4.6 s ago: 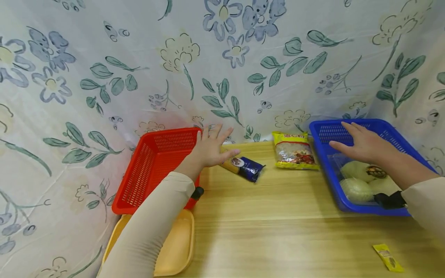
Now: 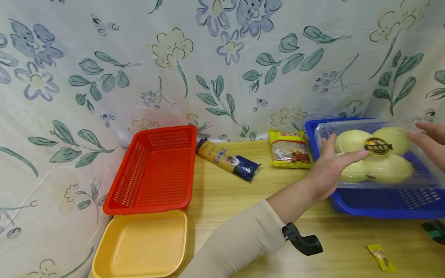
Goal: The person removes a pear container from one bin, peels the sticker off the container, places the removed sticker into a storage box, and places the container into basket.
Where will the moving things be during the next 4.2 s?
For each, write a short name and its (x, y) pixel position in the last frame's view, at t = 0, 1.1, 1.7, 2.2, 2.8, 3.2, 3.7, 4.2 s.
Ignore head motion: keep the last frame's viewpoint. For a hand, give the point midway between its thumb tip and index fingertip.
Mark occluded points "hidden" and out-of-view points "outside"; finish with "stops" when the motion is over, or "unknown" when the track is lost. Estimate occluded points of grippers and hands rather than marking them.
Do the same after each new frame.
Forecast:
clear plastic container of pears: (375, 154) (291, 164) (250, 195) (249, 202) (250, 203) (253, 206) (261, 214) (264, 215)
black and gold sticker: (378, 146) (292, 157) (249, 189) (248, 196) (248, 196) (251, 198) (257, 206) (259, 206)
left hand: (354, 140) (261, 158) (226, 187) (224, 195) (231, 183) (234, 187) (238, 193) (270, 202)
right hand: (421, 126) (323, 144) (278, 176) (277, 185) (266, 173) (268, 176) (275, 183) (277, 184)

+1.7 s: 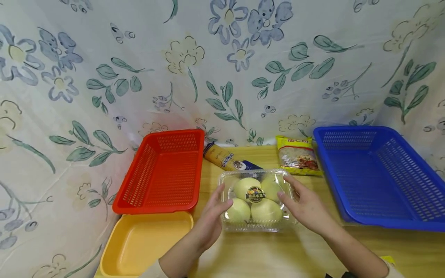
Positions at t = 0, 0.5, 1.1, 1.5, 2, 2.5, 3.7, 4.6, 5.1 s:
clear plastic container of pears: (256, 201) (255, 208) (256, 210) (258, 212) (266, 221) stops
black and gold sticker: (255, 195) (253, 202) (254, 203) (256, 205) (262, 212) stops
left hand: (232, 193) (230, 200) (237, 188) (240, 193) (244, 198) (275, 209) (276, 218) (271, 216) (270, 215)
right hand: (285, 183) (283, 192) (272, 179) (274, 183) (281, 190) stops

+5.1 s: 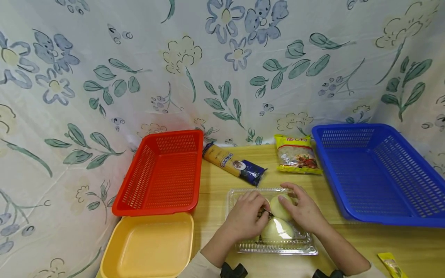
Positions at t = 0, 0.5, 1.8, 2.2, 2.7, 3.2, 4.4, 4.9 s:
black and gold sticker: (264, 213) (264, 212) (263, 212) (258, 203) (259, 197) (251, 196) (198, 226) (171, 242)
left hand: (271, 213) (270, 213) (268, 212) (262, 200) (260, 194) (251, 194) (198, 224) (174, 238)

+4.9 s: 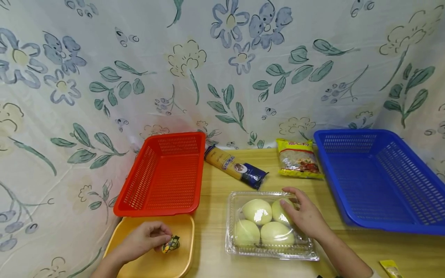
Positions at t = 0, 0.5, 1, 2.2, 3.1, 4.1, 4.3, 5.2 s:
left hand: (174, 239) (167, 245) (162, 243) (213, 214) (240, 204) (239, 206) unknown

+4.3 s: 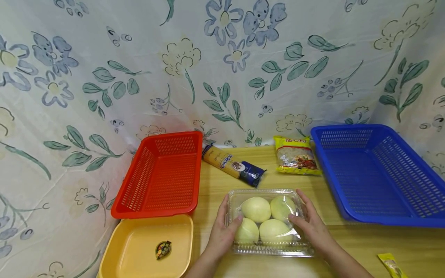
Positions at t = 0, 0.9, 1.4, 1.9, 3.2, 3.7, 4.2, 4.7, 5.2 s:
clear plastic container of pears: (268, 222) (265, 220) (253, 212) (225, 202) (157, 185) (155, 181) (155, 182) (157, 184) (163, 186)
right hand: (298, 202) (298, 197) (288, 187) (260, 176) (190, 166) (186, 163) (185, 166) (186, 167) (186, 173)

